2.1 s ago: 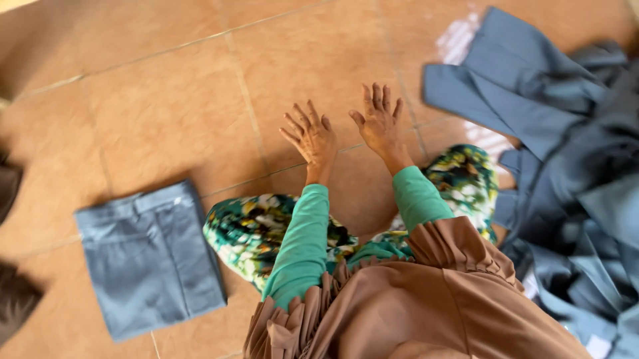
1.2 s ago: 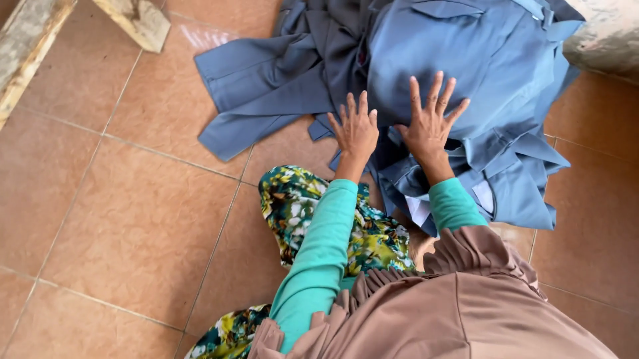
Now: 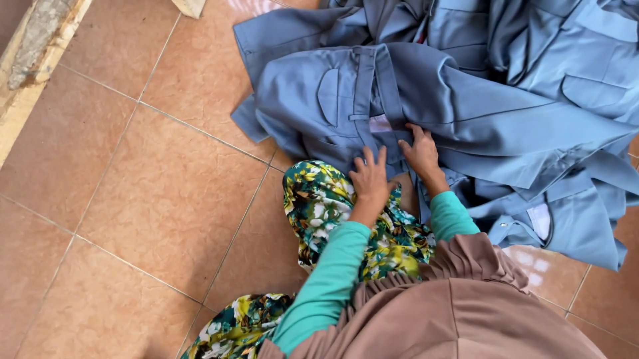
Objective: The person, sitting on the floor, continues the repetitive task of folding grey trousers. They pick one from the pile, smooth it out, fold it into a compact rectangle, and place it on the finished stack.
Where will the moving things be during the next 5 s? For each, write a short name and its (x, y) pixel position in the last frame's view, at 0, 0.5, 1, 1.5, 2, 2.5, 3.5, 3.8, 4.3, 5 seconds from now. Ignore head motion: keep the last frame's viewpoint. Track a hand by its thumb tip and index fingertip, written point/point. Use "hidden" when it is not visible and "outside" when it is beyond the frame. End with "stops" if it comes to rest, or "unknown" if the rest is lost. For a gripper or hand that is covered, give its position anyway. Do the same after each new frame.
grey-blue trousers: (429, 110) (418, 100) (384, 101) (353, 103) (343, 109) (293, 132) (220, 208) (205, 234) (205, 239) (196, 246)
left hand: (390, 178)/(378, 148) (329, 140)/(325, 136) (196, 173)/(185, 160) (201, 206)/(194, 201) (202, 209)/(215, 213) (175, 254)/(179, 255) (173, 291)/(196, 286) (138, 351)/(151, 334) (178, 304)/(206, 303) (164, 318)/(186, 321)
right hand: (401, 142)/(407, 125) (393, 136)/(407, 130) (228, 114)/(240, 107) (198, 150)/(209, 146) (257, 213)/(246, 190) (253, 217)/(233, 212) (248, 229)/(236, 228) (249, 236)/(235, 238) (251, 201)/(248, 205) (263, 213)/(249, 216)

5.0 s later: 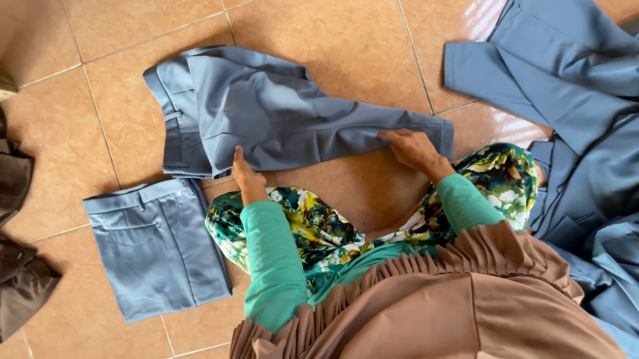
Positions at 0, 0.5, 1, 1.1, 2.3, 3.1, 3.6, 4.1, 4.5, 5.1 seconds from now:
grey-blue trousers: (275, 115) (267, 105) (272, 124) (269, 121) (288, 104) (286, 91) (317, 64) (313, 100) (305, 102) (306, 104)
left hand: (235, 144)/(237, 162) (207, 120)/(210, 129) (237, 156)/(250, 166) (261, 147)/(268, 162) (327, 125)/(333, 137) (314, 78)/(316, 92) (226, 93)/(231, 107) (266, 128)/(271, 146) (244, 138)/(253, 146) (255, 141)/(264, 159)
right hand: (391, 141)/(378, 133) (398, 119)/(384, 117) (386, 170)/(364, 174) (385, 180)/(374, 181) (473, 98)/(465, 84) (521, 106)/(515, 92) (477, 66)/(463, 72) (472, 124)/(468, 121) (465, 120)/(462, 118) (455, 145)/(450, 131)

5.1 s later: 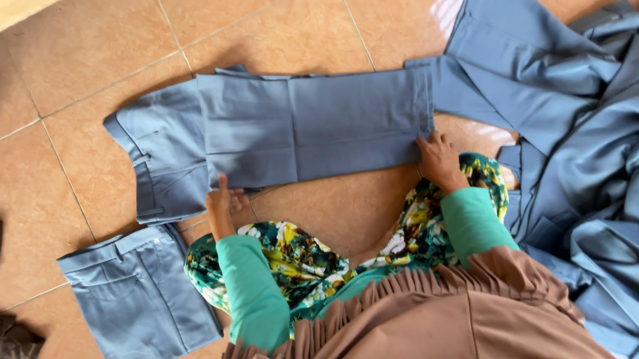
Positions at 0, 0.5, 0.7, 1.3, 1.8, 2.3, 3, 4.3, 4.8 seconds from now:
grey-blue trousers: (275, 132) (279, 134) (279, 134) (283, 130) (277, 130) (325, 125) (293, 128) (287, 139) (298, 131)
left hand: (227, 174)/(239, 190) (268, 93)/(272, 84) (268, 91)/(265, 86) (270, 81)/(267, 77) (305, 128)/(302, 117) (381, 130)/(375, 119) (294, 130)/(306, 134) (332, 111)/(324, 91) (339, 177)/(312, 159)
right hand: (427, 155)/(421, 142) (416, 116)/(429, 109) (416, 115)/(436, 105) (429, 109)/(441, 111) (422, 126)/(441, 123) (494, 64)/(492, 35) (313, 139)/(320, 113) (384, 93)/(386, 72) (417, 126)/(430, 110)

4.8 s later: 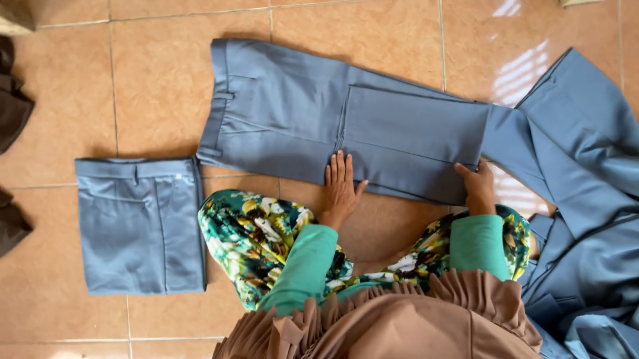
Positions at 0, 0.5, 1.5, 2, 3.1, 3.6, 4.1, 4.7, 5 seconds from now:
grey-blue trousers: (344, 125) (373, 153) (379, 149) (377, 150) (372, 148) (375, 144) (381, 143) (320, 177) (313, 161)
left hand: (367, 183)/(349, 156) (388, 210)/(383, 181) (324, 176)/(316, 169) (318, 185)/(306, 167) (341, 170)/(337, 148) (341, 167)/(337, 146) (340, 173)/(311, 163) (303, 199)/(283, 192) (337, 141)/(309, 136)
right hand: (457, 162)/(475, 152) (488, 162)/(504, 133) (385, 173)/(397, 145) (392, 181)/(404, 162) (414, 119)/(426, 99) (396, 171)/(406, 152) (400, 175)/(416, 147) (380, 215)/(366, 195) (355, 209)/(357, 193)

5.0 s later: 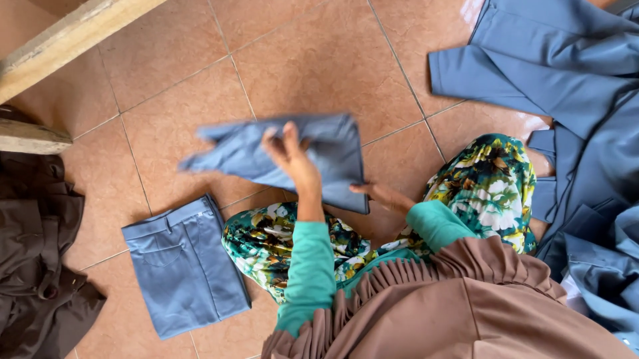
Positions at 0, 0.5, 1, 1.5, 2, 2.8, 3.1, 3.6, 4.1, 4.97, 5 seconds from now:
grey-blue trousers: (295, 158) (323, 128) (334, 125) (341, 133) (332, 127) (338, 127) (329, 132) (301, 162) (143, 267) (191, 272) (190, 272)
left hand: (293, 127)/(275, 134) (337, 171)/(350, 183) (301, 178)/(283, 178) (332, 168)/(313, 157) (351, 156)/(337, 138) (358, 184)/(369, 193) (348, 171)/(345, 181) (276, 202)/(276, 191) (158, 324)/(155, 314) (225, 313)/(207, 339) (226, 313)/(205, 340)
right hand: (348, 188)/(349, 175) (361, 159)/(368, 154) (378, 162)/(381, 159) (388, 102)/(398, 99) (363, 105)/(371, 87) (390, 141)/(402, 116) (368, 160)/(384, 140) (362, 103)/(364, 99) (153, 183)/(143, 156) (217, 210)/(210, 198) (217, 210)/(210, 199)

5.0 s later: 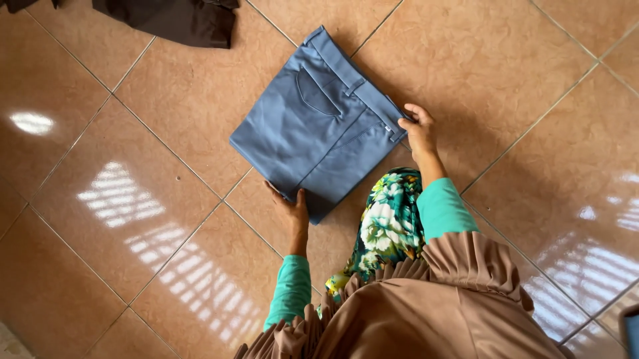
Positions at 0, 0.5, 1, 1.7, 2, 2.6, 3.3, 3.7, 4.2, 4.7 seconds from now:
left hand: (300, 186)/(264, 178) (353, 156)/(330, 138) (411, 150)/(393, 125) (527, 219)/(528, 188) (593, 293)/(607, 265) outside outside outside outside outside
right hand: (396, 119)/(405, 103) (361, 150)/(369, 122) (429, 147)/(450, 122) (544, 233)/(582, 227) (602, 313)/(637, 318) outside outside outside outside outside

